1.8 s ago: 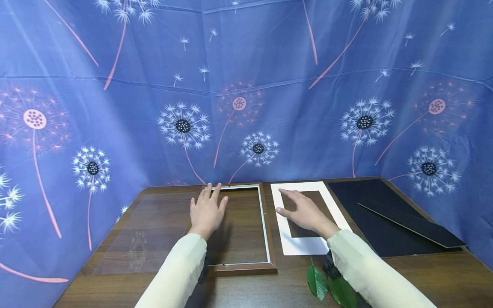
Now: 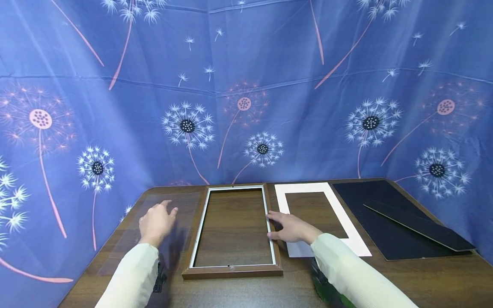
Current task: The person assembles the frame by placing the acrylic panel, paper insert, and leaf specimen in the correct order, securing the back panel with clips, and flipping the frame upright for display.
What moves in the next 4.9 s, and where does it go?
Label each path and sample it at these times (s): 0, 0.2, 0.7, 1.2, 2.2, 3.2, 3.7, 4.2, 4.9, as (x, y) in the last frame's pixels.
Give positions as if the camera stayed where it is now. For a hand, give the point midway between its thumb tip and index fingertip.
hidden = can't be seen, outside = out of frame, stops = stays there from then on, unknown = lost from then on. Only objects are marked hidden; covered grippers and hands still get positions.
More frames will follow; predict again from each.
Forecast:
clear acrylic panel: (156, 228) (156, 228) (156, 228) (156, 228) (158, 227) hidden hidden hidden (207, 211)
left hand: (175, 207) (168, 210) (153, 224) (141, 239) (124, 253) unknown

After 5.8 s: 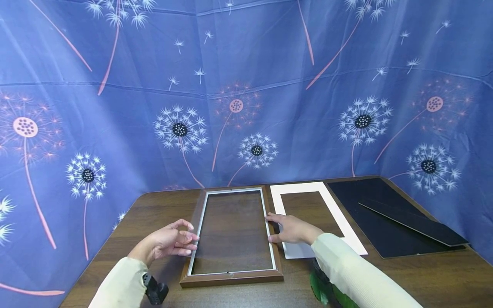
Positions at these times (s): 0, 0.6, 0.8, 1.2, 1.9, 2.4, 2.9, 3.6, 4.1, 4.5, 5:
left hand: (196, 237) (201, 243) (201, 244) (200, 247) (208, 250) (212, 248) (213, 242) (170, 230) (182, 226) (213, 233) (214, 236)

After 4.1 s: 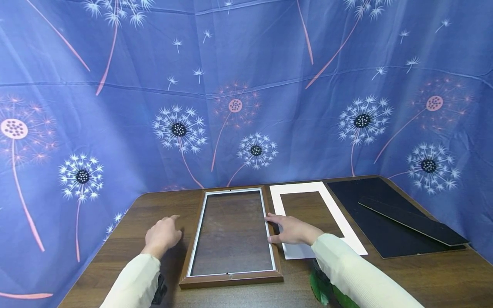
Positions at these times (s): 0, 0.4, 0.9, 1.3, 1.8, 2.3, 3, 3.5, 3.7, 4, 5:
left hand: (181, 226) (212, 234) (213, 236) unknown

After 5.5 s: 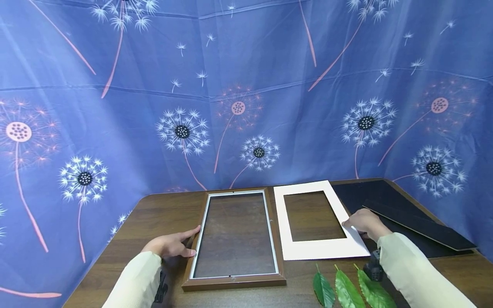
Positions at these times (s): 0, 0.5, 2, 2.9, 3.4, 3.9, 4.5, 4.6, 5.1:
clear acrylic panel: (236, 234) (239, 233) (239, 233) (247, 232) stops
white paper mat insert: (314, 215) (315, 211) (290, 210) (265, 218) (248, 224) (247, 227) stops
brown wooden picture frame: (236, 235) (239, 235) (248, 234) stops
left hand: (201, 243) (205, 242) (214, 241) unknown

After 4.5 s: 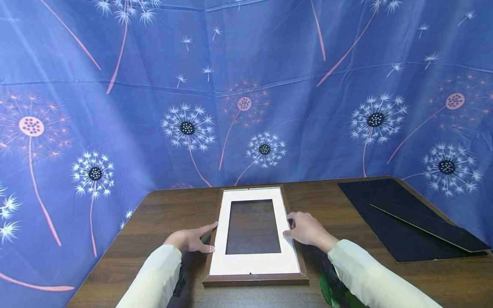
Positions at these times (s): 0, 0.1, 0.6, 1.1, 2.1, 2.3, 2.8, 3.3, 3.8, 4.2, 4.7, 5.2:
small green leaf: (327, 289) (327, 289) (327, 289) (327, 289) (327, 289) (327, 289) (327, 289) (327, 289) (325, 284) (325, 280) (323, 280) (321, 277)
right hand: (291, 229) (291, 229) (292, 230) (295, 229) (319, 240) (322, 247) (328, 264) (332, 276) (335, 277) (337, 275) stops

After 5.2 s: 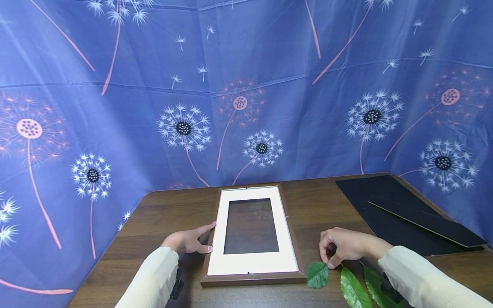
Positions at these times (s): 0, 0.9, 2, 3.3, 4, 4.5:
small green leaf: (317, 275) (315, 253) (272, 205) (239, 222) (236, 222) (234, 221)
right hand: (335, 270) (336, 253) (291, 215) (254, 232) (247, 232) (246, 228)

